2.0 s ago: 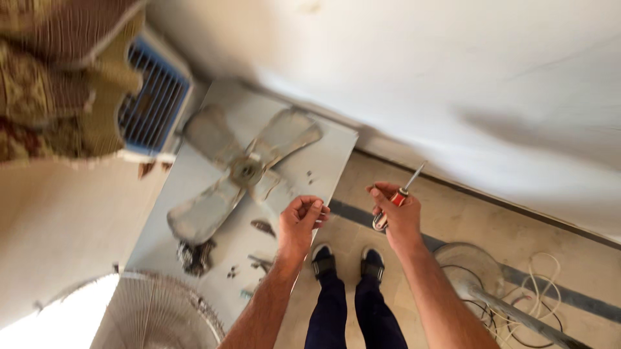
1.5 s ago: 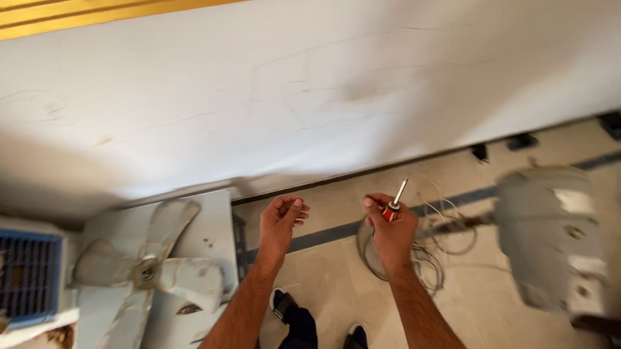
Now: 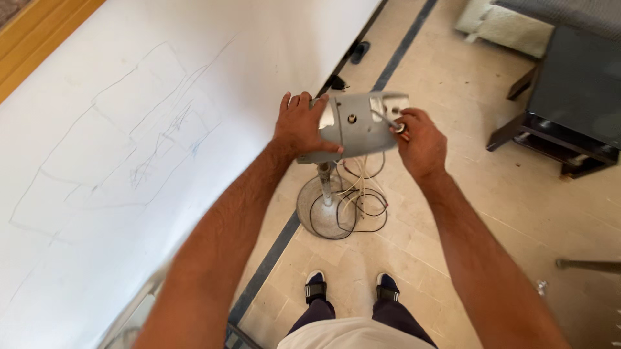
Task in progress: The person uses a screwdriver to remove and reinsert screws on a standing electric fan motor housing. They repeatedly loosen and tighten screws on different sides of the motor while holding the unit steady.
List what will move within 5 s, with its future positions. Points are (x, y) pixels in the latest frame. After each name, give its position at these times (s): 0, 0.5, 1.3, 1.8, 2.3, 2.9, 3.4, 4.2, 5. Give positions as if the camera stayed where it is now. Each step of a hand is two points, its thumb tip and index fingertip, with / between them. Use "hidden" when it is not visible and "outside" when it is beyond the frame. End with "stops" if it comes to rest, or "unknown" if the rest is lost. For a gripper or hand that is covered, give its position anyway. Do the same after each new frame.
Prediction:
red-handled screwdriver: (393, 125) (399, 135) (371, 122) (354, 123) stops
gray pedestal fan motor housing: (349, 126) (348, 95) (333, 86) (333, 91) (335, 101) (337, 102) (333, 103) stops
small screw: hidden hidden (345, 128) (330, 129) stops
left hand: (341, 155)/(323, 95) (343, 132)/(293, 94) (332, 138)/(309, 91) (325, 137)/(300, 90) (328, 136)/(299, 100) (326, 133)/(300, 101) (326, 134)/(298, 103) (329, 132)/(299, 103) (330, 130)/(299, 103)
right hand: (392, 130)/(397, 123) (378, 143)/(379, 140) (349, 132)/(348, 128) (333, 135)/(333, 130) (334, 134)/(333, 130) stops

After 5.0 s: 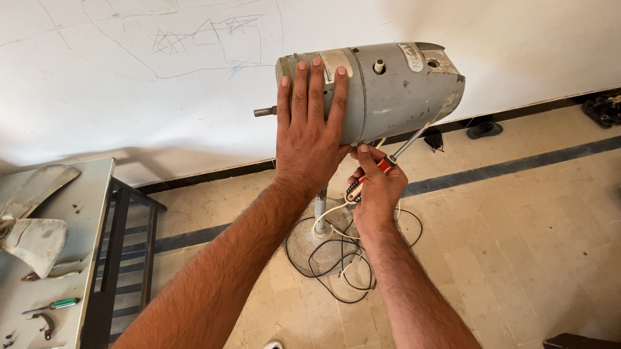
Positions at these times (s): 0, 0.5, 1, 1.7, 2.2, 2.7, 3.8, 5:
red-handled screwdriver: (387, 163) (390, 164) (389, 163) (392, 162) (389, 163) (392, 163) (388, 162) (376, 200)
left hand: (358, 145)/(340, 70) (356, 147)/(341, 72) (362, 147)/(341, 71) (358, 148)/(342, 72) (363, 146)/(341, 71) (361, 147)/(342, 72) (360, 145)/(343, 73) (367, 163)/(372, 157)
right hand: (361, 147)/(360, 148) (362, 148)/(362, 152) (364, 146)/(362, 151) (364, 146)/(364, 151) (367, 147)/(362, 152) (360, 150)/(363, 153) (369, 145)/(361, 151) (370, 217)/(383, 196)

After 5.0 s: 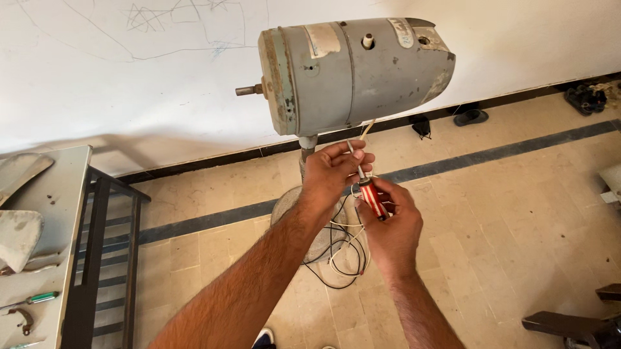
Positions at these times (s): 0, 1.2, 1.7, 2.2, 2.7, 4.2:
red-handled screwdriver: (367, 188) (358, 170) (362, 180) stops
left hand: (358, 150)/(363, 144) (346, 134)/(351, 127) (358, 213)/(357, 193) (378, 218)/(373, 205) (377, 228)/(360, 201) (368, 215)/(359, 203)
right hand: (361, 205)/(374, 184) (356, 181)/(358, 166) (361, 189)/(362, 174) (361, 198)/(367, 184) (354, 195)/(358, 187) (355, 191)/(358, 177)

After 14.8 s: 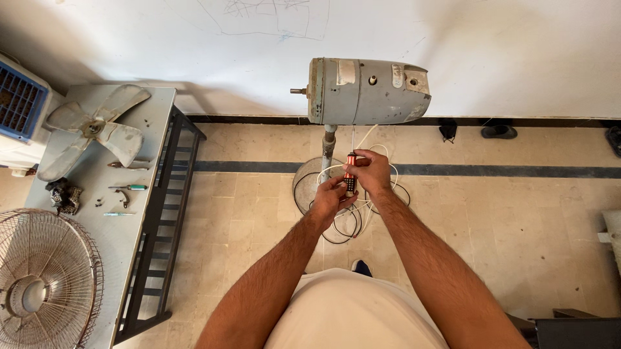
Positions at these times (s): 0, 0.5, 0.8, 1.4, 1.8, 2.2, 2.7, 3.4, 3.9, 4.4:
red-handled screwdriver: (351, 159) (351, 158) (351, 159) (349, 159) (349, 162) (307, 148) (128, 169) (54, 154) (65, 171) (85, 171)
left hand: (344, 183)/(350, 179) (344, 183)/(350, 178) (345, 184)/(349, 178) (347, 185)/(346, 176) (343, 185)/(343, 174) (283, 139)/(281, 134) (83, 171)/(96, 169) outside (61, 198)/(59, 200) (94, 197)/(95, 200)
right hand: (345, 167)/(354, 152) (345, 167)/(353, 152) (346, 167)/(353, 152) (346, 164)/(351, 151) (343, 169)/(350, 156) (304, 160)/(303, 140) (133, 179)/(126, 162) (44, 166)/(58, 160) (55, 181)/(65, 179) (77, 179)/(84, 179)

